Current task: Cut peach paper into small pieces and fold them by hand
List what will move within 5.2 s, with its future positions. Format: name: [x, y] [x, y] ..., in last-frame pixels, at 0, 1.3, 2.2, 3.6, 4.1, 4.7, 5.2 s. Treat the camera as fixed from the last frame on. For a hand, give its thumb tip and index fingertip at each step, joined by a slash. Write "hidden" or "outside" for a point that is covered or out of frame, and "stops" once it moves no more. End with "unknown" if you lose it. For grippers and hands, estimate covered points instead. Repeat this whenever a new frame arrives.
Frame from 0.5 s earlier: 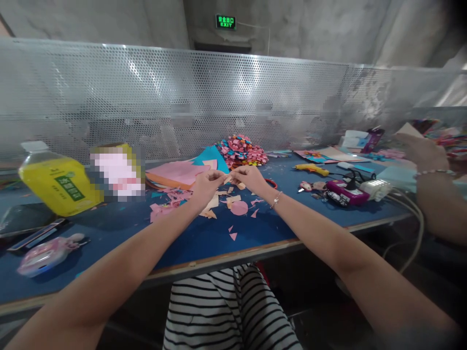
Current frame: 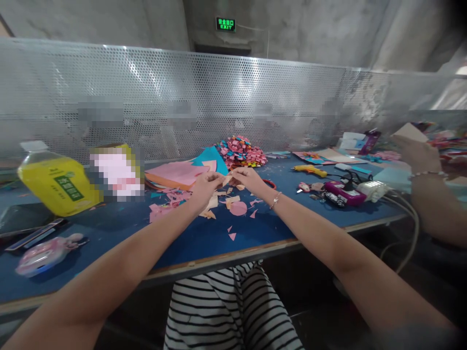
left hand: [226, 178]/[224, 181] [231, 179]/[225, 179] [227, 180]/[226, 182] [230, 181]/[228, 184] [229, 181]/[228, 184] [233, 183]/[229, 186] [233, 188]/[229, 188]

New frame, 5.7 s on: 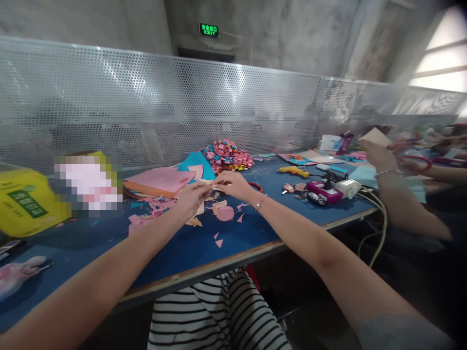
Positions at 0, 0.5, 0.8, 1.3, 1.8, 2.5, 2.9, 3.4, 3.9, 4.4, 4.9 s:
left hand: [214, 187]/[208, 187] [217, 188]/[213, 188] [217, 188]/[213, 191] [216, 192]/[215, 194] [217, 189]/[214, 191] [215, 186]/[212, 188] [218, 186]/[214, 187] [214, 187]/[210, 186] [217, 186]/[213, 188] [216, 187]/[214, 187] [211, 181]/[210, 185]
right hand: [215, 186]/[213, 187] [216, 183]/[216, 185] [215, 183]/[219, 180] [213, 187]/[213, 186] [213, 185]/[212, 186] [212, 184]/[214, 186] [213, 187]/[216, 188] [213, 187]/[212, 184] [215, 185]/[215, 187] [215, 183]/[216, 186] [218, 181]/[216, 183]

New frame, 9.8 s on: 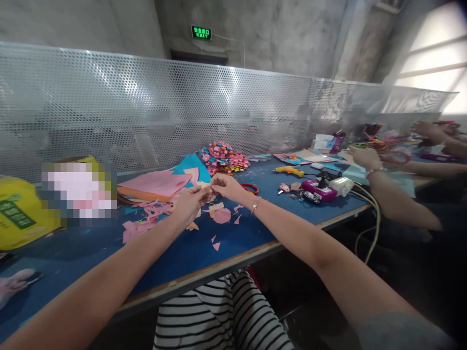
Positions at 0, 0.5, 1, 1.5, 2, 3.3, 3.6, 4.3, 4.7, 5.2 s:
left hand: [213, 188]/[210, 191] [209, 186]/[208, 187] [206, 186]/[206, 185] [205, 187]/[205, 186] [207, 188]/[205, 189] [216, 190]/[211, 196] [206, 180]/[212, 192] [211, 188]/[205, 184] [211, 188]/[202, 181] [215, 190]/[211, 189]

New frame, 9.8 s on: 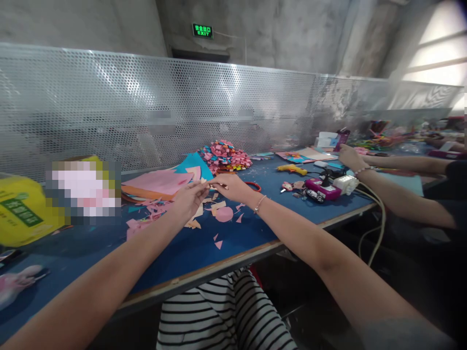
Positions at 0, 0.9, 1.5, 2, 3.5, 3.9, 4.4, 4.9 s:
left hand: [209, 184]/[204, 185] [208, 185]/[206, 185] [214, 187]/[211, 187] [217, 190]/[214, 190] [216, 184]/[214, 189] [213, 183]/[214, 189] [217, 186]/[216, 186] [215, 186]/[212, 186]
right hand: [215, 184]/[206, 186] [218, 189]/[209, 189] [219, 188]/[211, 189] [217, 184]/[219, 193] [216, 184]/[222, 191] [212, 194]/[214, 194] [213, 186]/[213, 186] [211, 185]/[209, 184]

